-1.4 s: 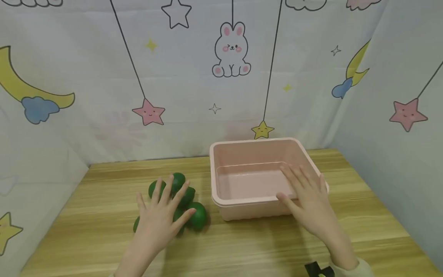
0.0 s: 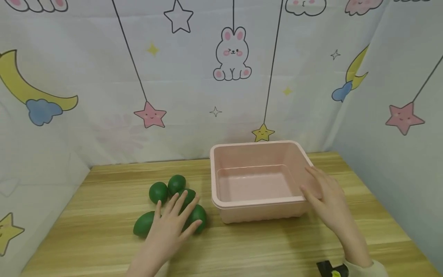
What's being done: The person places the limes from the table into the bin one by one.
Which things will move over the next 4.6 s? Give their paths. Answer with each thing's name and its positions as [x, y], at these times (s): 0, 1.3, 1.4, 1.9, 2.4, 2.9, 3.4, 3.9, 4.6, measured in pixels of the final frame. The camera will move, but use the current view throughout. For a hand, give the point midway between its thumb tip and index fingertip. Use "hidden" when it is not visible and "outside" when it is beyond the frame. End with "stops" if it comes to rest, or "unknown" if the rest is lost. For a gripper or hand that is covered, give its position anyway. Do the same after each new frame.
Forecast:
left hand: [198, 207] [203, 214] [203, 215] [201, 218] stops
right hand: [297, 175] [312, 177] stops

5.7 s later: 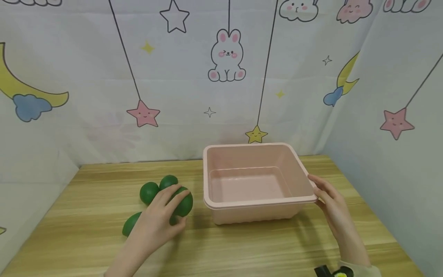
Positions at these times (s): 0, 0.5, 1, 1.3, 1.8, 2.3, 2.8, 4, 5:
green lime: [181, 202] [184, 195] [189, 188] [196, 184] [204, 176] [214, 169] [223, 170] [235, 176] [240, 186]
left hand: [183, 203] [184, 196] [189, 189] [196, 186] [204, 178] [214, 172] [224, 173] [235, 180] [239, 190]

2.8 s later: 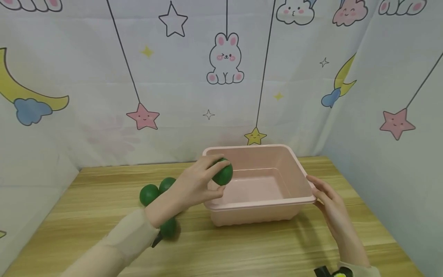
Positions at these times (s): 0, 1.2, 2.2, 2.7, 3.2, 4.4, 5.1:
green lime: [221, 172] [233, 177] [237, 188] [237, 200] stops
left hand: [223, 174] [234, 181] [238, 191] [241, 179] [237, 172] [219, 182] [205, 188]

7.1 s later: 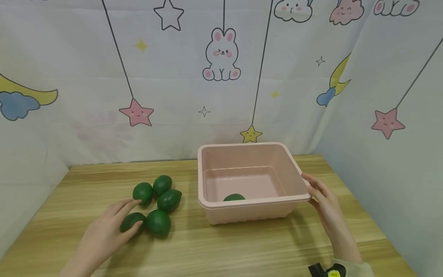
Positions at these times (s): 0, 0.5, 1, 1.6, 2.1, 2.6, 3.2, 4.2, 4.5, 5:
green lime: [133, 224] [133, 224] [133, 224] [132, 229] [132, 228] [133, 226] [133, 223] [149, 206] [155, 202] [160, 192]
left hand: [140, 210] [137, 214] [139, 218] [140, 221] [140, 222] [139, 222] [138, 218] [152, 199] [156, 196] [160, 187]

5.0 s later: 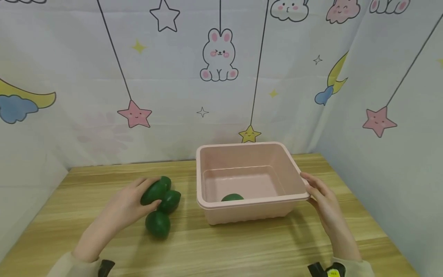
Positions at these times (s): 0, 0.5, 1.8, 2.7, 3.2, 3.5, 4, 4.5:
green lime: [154, 192] [158, 187] [180, 173] [197, 166] [207, 163] [214, 162] [221, 160] [226, 161]
left hand: [159, 188] [163, 183] [185, 171] [201, 164] [210, 162] [217, 162] [223, 160] [228, 163]

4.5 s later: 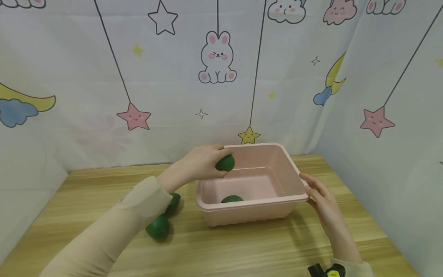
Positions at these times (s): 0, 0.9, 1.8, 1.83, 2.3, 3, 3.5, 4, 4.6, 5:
green lime: [224, 162] [229, 171] [219, 194] stops
left hand: [227, 164] [231, 174] [231, 172] [232, 172] [229, 171] [218, 172] [209, 175] [198, 176] [189, 186] [185, 191]

